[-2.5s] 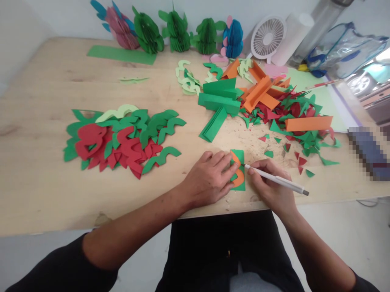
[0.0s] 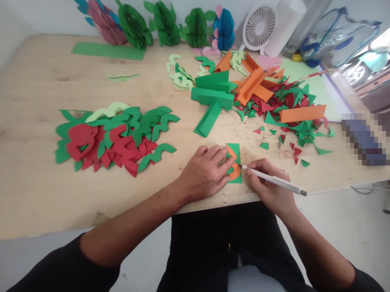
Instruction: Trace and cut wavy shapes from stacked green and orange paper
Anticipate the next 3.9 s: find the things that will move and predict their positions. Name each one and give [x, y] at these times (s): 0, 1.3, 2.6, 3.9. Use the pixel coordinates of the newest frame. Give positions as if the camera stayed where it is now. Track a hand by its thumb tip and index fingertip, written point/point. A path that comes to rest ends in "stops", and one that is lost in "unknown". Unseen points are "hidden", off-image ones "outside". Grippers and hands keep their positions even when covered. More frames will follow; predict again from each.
white pen: [274, 180] [271, 194] [268, 206] [263, 211]
right hand: [247, 170]/[249, 174] [249, 178]/[249, 182] [248, 186]/[247, 191] [245, 189]/[242, 194]

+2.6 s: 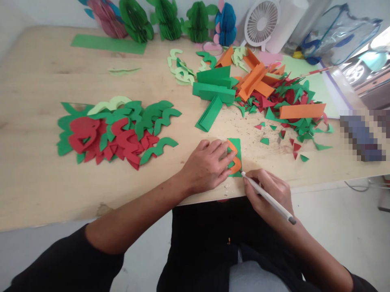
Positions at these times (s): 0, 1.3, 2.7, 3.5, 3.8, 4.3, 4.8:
right hand: [249, 179]/[247, 183] [245, 181]/[242, 186] [240, 179]/[241, 183] stops

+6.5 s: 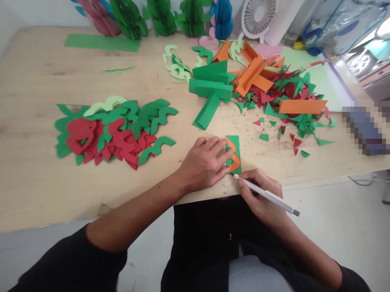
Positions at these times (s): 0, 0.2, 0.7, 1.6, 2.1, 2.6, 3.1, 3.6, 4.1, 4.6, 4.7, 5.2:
white pen: [266, 194] [262, 196] [264, 196] [273, 192] [276, 185] [277, 186] [252, 183] [255, 170] [251, 171] stops
left hand: [229, 166]/[233, 152] [229, 167]/[232, 153] [229, 166]/[233, 152] [229, 166]/[232, 153] [228, 166]/[232, 153] [229, 167]/[233, 154] [230, 168]/[233, 152] [229, 168]/[232, 154] [225, 169]/[230, 153] [222, 172]/[227, 156] [222, 172]/[227, 156] [221, 167]/[226, 154]
right hand: [241, 179]/[240, 183] [239, 180]/[237, 183] [239, 180]/[237, 183] [246, 177]/[246, 180] [252, 170]/[252, 173] [256, 168]/[250, 161] [242, 168]/[234, 159] [240, 157]/[232, 149] [237, 158]/[230, 150] stops

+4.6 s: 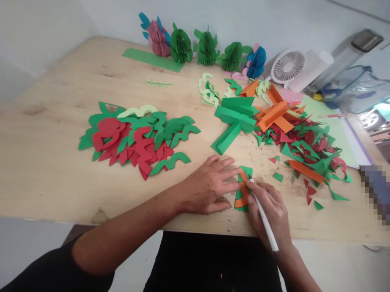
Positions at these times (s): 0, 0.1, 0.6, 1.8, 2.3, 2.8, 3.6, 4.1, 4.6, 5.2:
white pen: [263, 213] [263, 213] [262, 213] [277, 206] [275, 196] [272, 196] [274, 201] [278, 205] [280, 202] [282, 188]
right hand: [250, 194]/[245, 185] [251, 194]/[245, 185] [251, 194]/[243, 184] [253, 188]/[253, 180] [249, 183]/[249, 182] [248, 181]/[247, 181] [250, 186]/[250, 184] [252, 189]/[251, 187] [253, 187]/[253, 189] [253, 181]/[253, 184]

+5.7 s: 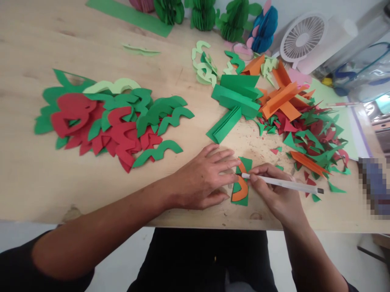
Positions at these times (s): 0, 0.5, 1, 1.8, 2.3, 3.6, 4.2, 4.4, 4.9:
white pen: [281, 182] [283, 184] [287, 183] [288, 185] [281, 183] [291, 187] [268, 219] stops
left hand: [227, 194]/[236, 182] [227, 195]/[237, 181] [227, 195]/[238, 181] [227, 194]/[237, 181] [227, 194]/[236, 181] [227, 195]/[236, 182] [225, 193]/[239, 182] [226, 200]/[238, 188] [216, 213]/[233, 199]
right hand: [249, 175]/[250, 179] [251, 176]/[251, 179] [255, 175]/[254, 180] [253, 173]/[252, 176] [249, 176]/[248, 178] [257, 175]/[255, 176] [250, 199]/[241, 186] stops

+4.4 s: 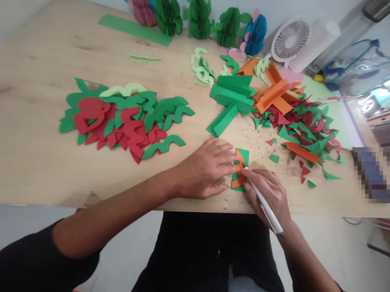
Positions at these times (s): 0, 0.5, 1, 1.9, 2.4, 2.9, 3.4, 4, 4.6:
white pen: [262, 200] [264, 199] [275, 196] [272, 190] [271, 191] [276, 196] [277, 198] [278, 200] [280, 201]
left hand: [225, 185]/[235, 175] [217, 197]/[231, 185] [216, 196]/[232, 185] stops
right hand: [247, 183]/[238, 172] [247, 182]/[239, 171] [251, 181]/[243, 175] [248, 174]/[244, 177] [247, 175]/[243, 178] [250, 178]/[247, 182] [251, 180]/[248, 185] [251, 182]/[249, 187] [250, 182]/[249, 189]

